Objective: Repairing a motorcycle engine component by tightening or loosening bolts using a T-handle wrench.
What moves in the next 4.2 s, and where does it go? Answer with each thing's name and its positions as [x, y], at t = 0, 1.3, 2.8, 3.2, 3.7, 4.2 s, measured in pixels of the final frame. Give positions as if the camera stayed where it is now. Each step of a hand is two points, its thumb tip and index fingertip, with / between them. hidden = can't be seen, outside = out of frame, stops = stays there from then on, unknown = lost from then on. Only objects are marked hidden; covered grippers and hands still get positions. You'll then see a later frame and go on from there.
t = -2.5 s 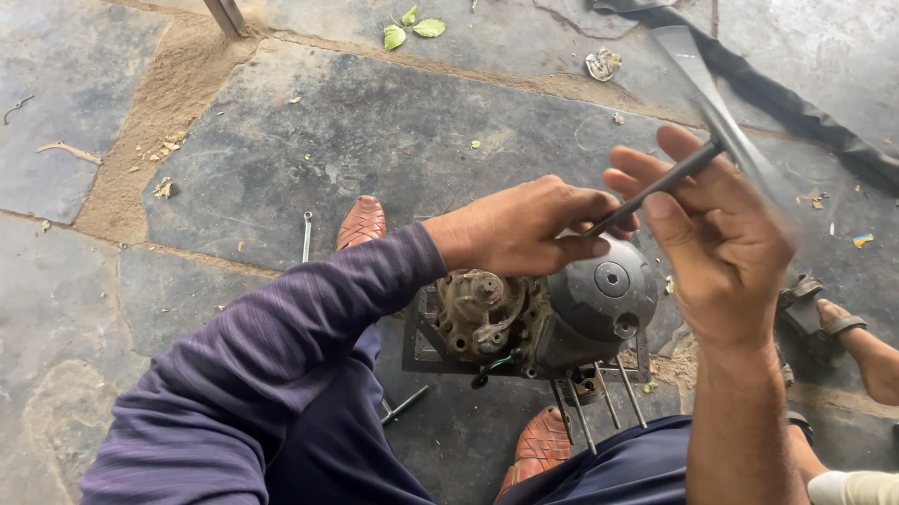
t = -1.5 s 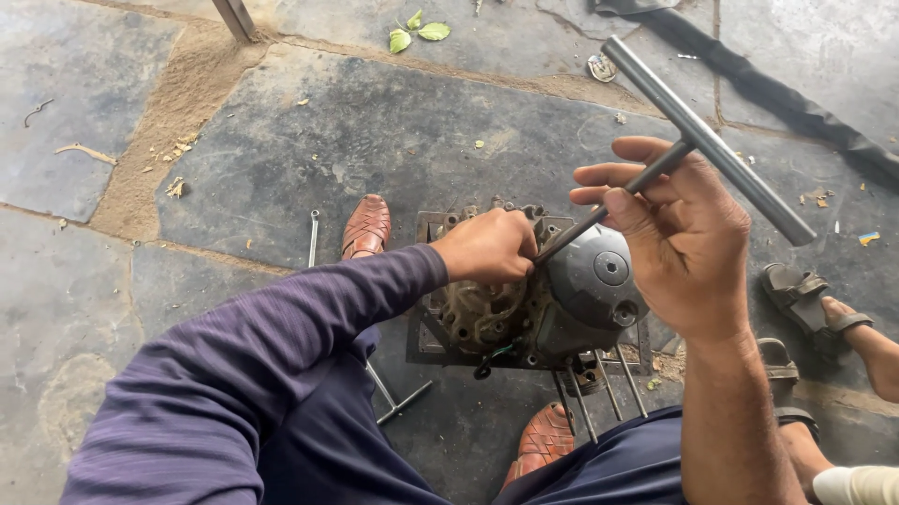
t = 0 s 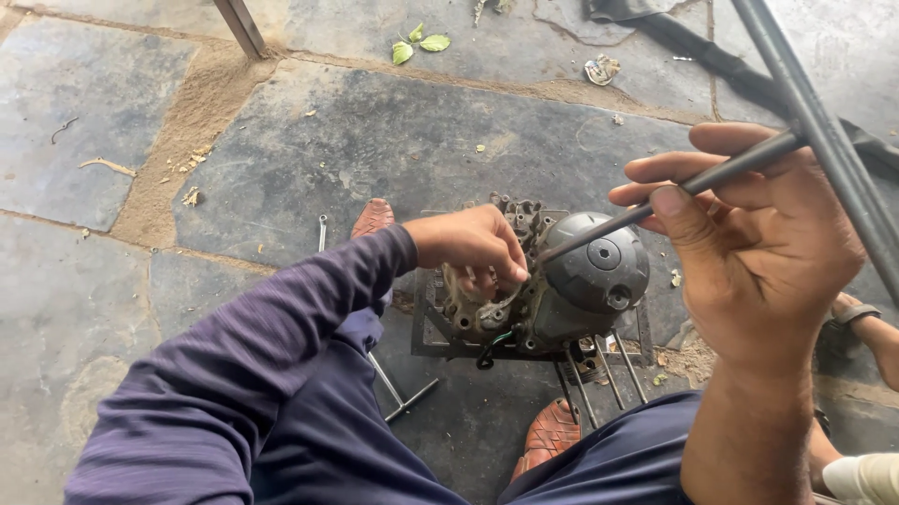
metal T-handle wrench: [751, 160] [661, 184] [656, 173] [634, 202] [633, 190] [633, 212]
left hand: [520, 273]/[520, 275] [516, 269]/[515, 261] [608, 244]/[596, 223] [605, 255]/[593, 224] [607, 251]/[591, 214] [601, 249]/[611, 224]
right hand: [669, 174]/[691, 141] [613, 220]/[616, 179] [607, 193]/[626, 181] [598, 205]/[618, 194] [612, 193]/[630, 190] [678, 226]/[657, 155]

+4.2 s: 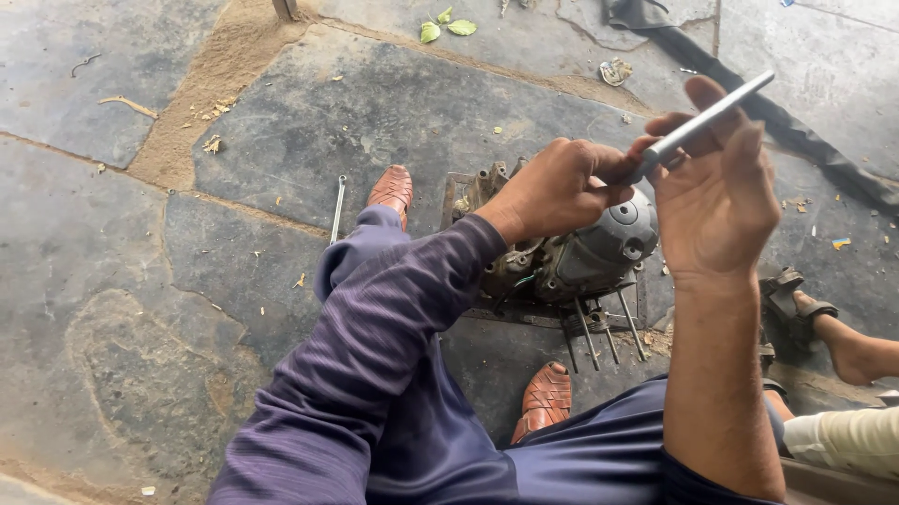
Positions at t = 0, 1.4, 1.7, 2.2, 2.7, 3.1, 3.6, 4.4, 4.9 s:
metal T-handle wrench: [666, 149] [649, 142] [650, 143] [674, 137] [658, 145] [661, 147] [673, 148] [680, 137] [673, 142]
left hand: [628, 192]/[637, 173] [623, 199]/[627, 187] [641, 204]/[632, 166] [636, 191]/[645, 172] [640, 182]/[632, 164] [634, 183]/[643, 163] [645, 210]/[631, 176] [643, 190]/[643, 171] [647, 198]/[648, 174]
right hand: [718, 133]/[697, 90] [637, 152]/[661, 151] [643, 151]/[643, 134] [657, 146]/[662, 128] [626, 160]/[645, 139] [656, 155]/[667, 113] [664, 151]/[676, 123] [680, 139]/[686, 112] [681, 141]/[687, 117]

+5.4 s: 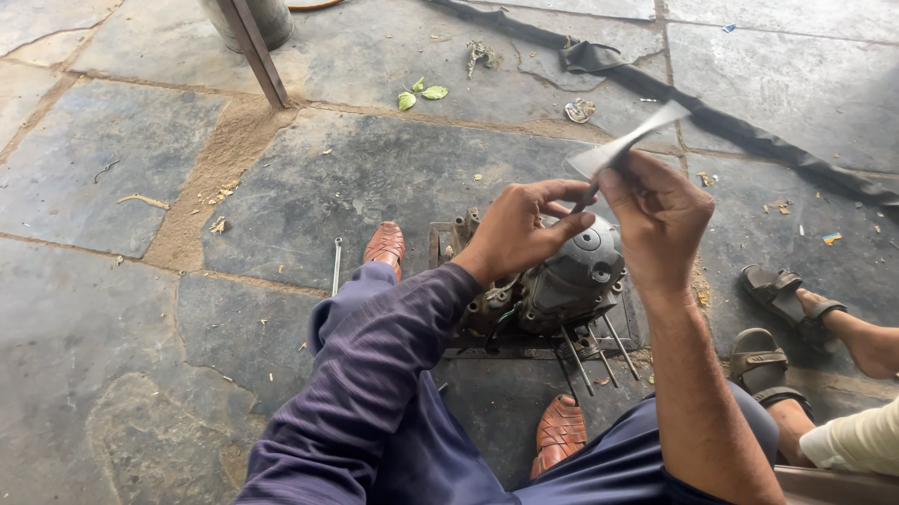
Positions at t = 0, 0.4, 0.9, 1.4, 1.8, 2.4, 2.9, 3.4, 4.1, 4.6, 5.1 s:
left hand: [594, 227]/[586, 200] [596, 230]/[578, 206] [599, 232]/[581, 213] [588, 221]/[591, 200] [593, 230]/[575, 207] [595, 227]/[580, 204] [591, 227]/[576, 195] [593, 234]/[570, 216] [592, 232]/[577, 196] [596, 235]/[572, 214] [557, 251]/[562, 236]
right hand: [606, 172]/[610, 157] [599, 176]/[607, 162] [594, 179]/[603, 156] [603, 177]/[604, 155] [589, 183]/[596, 170] [590, 184]/[598, 166] [585, 184]/[595, 167] [582, 182]/[592, 168] [594, 181]/[609, 161] [587, 183]/[599, 165] [592, 182]/[597, 164]

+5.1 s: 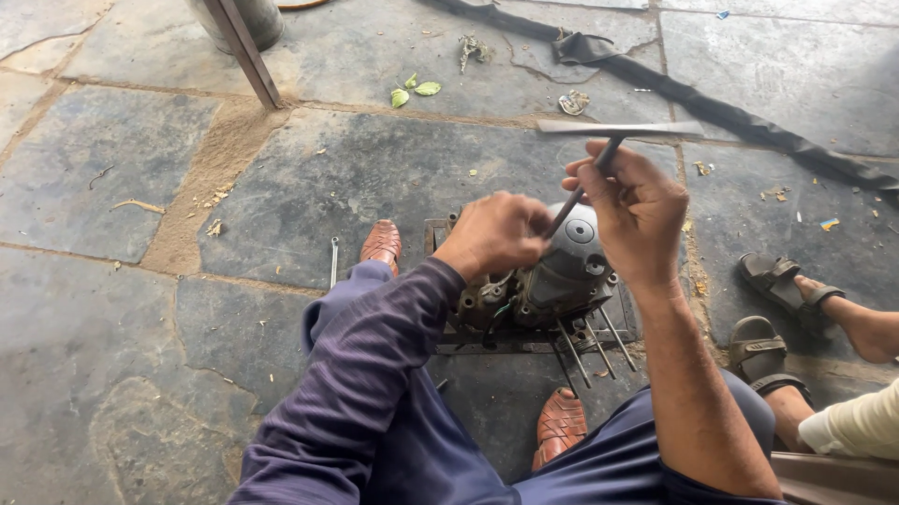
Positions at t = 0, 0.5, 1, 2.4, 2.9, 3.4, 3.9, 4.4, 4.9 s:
metal T-handle wrench: [598, 166] [598, 166] [655, 161] [633, 178] [683, 174] [775, 194] [819, 195] [828, 194] [796, 195]
left hand: [551, 241]/[557, 226] [516, 269]/[514, 256] [521, 260]/[519, 253] [517, 310]/[515, 299] [523, 278]/[517, 274] [583, 277]/[576, 275] [597, 282]/[586, 284] [592, 273]/[565, 284] [588, 269]/[599, 267]
right hand: [584, 170]/[589, 151] [590, 165]/[597, 132] [641, 160]/[649, 129] [625, 180]/[632, 156] [674, 172]/[684, 140] [755, 185]/[778, 157] [800, 186]/[820, 167] [809, 187]/[834, 160] [775, 183]/[794, 162]

